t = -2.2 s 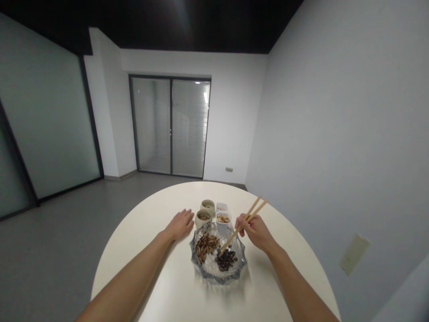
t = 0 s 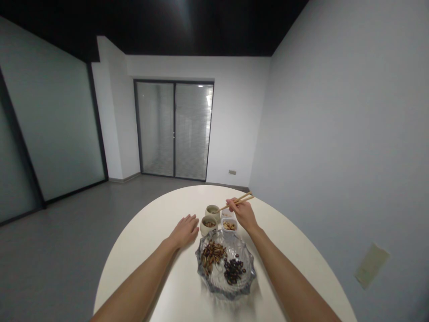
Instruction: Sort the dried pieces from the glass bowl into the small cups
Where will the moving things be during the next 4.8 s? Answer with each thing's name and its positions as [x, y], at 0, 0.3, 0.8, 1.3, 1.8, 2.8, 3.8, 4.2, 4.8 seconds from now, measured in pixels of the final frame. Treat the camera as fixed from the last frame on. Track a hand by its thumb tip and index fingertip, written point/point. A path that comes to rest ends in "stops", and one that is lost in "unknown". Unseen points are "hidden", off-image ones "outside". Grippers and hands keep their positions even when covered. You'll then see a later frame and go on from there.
pair of wooden chopsticks: [236, 202] [244, 206] [264, 227] [257, 233] [255, 236] [251, 211] [240, 210] [241, 215] [245, 219]
right hand: [228, 199]/[228, 208] [238, 201]/[235, 209] [257, 216]/[253, 230] [247, 227]/[253, 245] [243, 232]/[253, 248] [243, 204]/[241, 216] [231, 208]/[228, 213] [232, 211]/[228, 215] [237, 214]/[234, 219]

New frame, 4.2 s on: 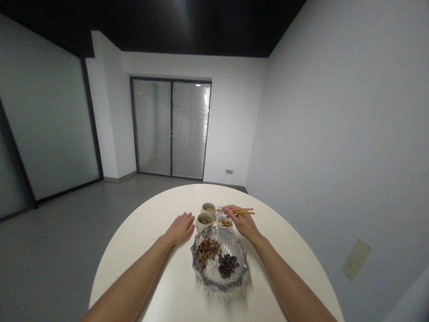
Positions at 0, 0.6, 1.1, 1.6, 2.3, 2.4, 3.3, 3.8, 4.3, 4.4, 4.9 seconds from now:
pair of wooden chopsticks: [235, 211] [239, 215] [240, 216] [249, 224] [246, 231] [245, 231] [248, 228] [250, 221] [243, 201] [241, 199] [231, 204]
small dark dried piece: hidden hidden hidden hidden hidden hidden [223, 250] [221, 234] [215, 211] [214, 208] hidden
right hand: [226, 208]/[223, 211] [231, 210]/[228, 216] [234, 210]/[230, 213] [243, 216]/[243, 227] [239, 223]/[243, 236] [238, 224]/[243, 236] [241, 220]/[244, 233] [243, 213]/[244, 225] [237, 195]/[236, 204] [234, 194]/[234, 203] [223, 202]/[223, 206]

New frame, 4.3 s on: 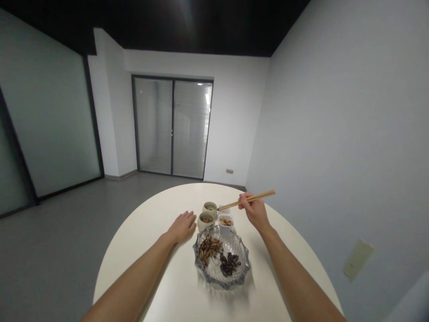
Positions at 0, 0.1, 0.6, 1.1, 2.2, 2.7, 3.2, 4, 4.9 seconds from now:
pair of wooden chopsticks: [246, 200] [244, 198] [233, 203] [246, 209] [241, 230] [241, 228] [244, 226] [247, 229] [248, 230]
right hand: [240, 194]/[239, 203] [237, 193]/[236, 202] [226, 201]/[225, 205] [238, 204]/[236, 212] [233, 226]/[236, 236] [234, 223]/[235, 233] [237, 220]/[237, 230] [240, 220]/[242, 234] [240, 220]/[240, 234]

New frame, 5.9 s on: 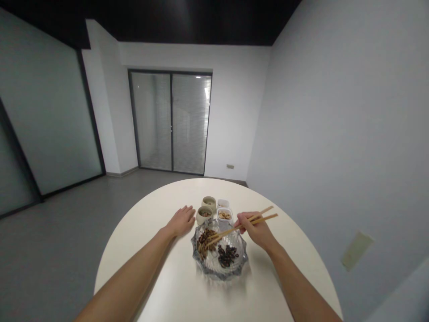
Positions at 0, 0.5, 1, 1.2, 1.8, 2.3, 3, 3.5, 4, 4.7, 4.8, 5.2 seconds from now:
pair of wooden chopsticks: [242, 226] [236, 229] [237, 231] [239, 225] [242, 218] [240, 216] [249, 225] [248, 225] [256, 217] [235, 196] [233, 196] [236, 200]
small dark dried piece: hidden hidden hidden hidden hidden hidden hidden [221, 249] [220, 228] [212, 200] [211, 200] hidden
right hand: [236, 214]/[233, 228] [229, 219]/[228, 233] [229, 220]/[229, 235] [236, 212]/[232, 224] [237, 208]/[231, 215] [237, 207]/[232, 216] [245, 209]/[243, 228] [242, 210]/[240, 228] [253, 203]/[246, 218] [231, 187]/[227, 197] [229, 187]/[225, 197] [230, 192]/[226, 201]

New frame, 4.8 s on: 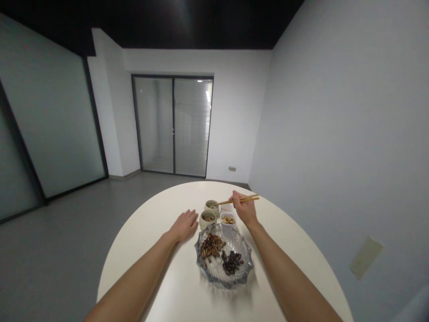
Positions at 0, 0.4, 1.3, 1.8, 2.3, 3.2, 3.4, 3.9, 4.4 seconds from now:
pair of wooden chopsticks: [237, 200] [240, 205] [258, 231] [256, 229] [256, 235] [261, 234] [257, 233] [248, 241] [260, 234]
right hand: [233, 192]/[229, 201] [234, 196]/[230, 206] [251, 213]/[251, 236] [251, 213]/[247, 232] [246, 221]/[248, 241] [255, 214]/[254, 235] [250, 214]/[250, 234] [244, 220]/[244, 241] [256, 213]/[253, 235]

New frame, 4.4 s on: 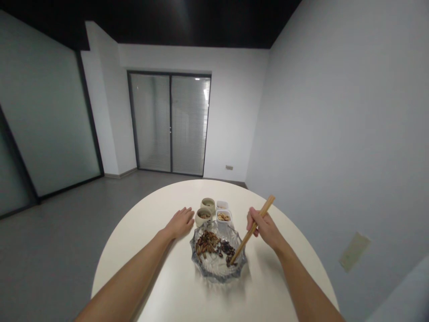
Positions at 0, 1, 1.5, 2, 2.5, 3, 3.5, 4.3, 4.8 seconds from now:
pair of wooden chopsticks: [253, 229] [251, 225] [252, 224] [251, 225] [256, 219] [245, 197] [229, 197] [233, 201] [250, 209]
small dark dried piece: hidden hidden hidden [227, 250] [225, 236] [215, 204] hidden hidden hidden
right hand: [249, 208]/[247, 230] [249, 207]/[244, 225] [249, 207]/[246, 225] [248, 207]/[247, 226] [256, 201]/[252, 218] [245, 185]/[238, 198] [225, 188]/[223, 198] [224, 196]/[223, 203] [248, 200]/[242, 207]

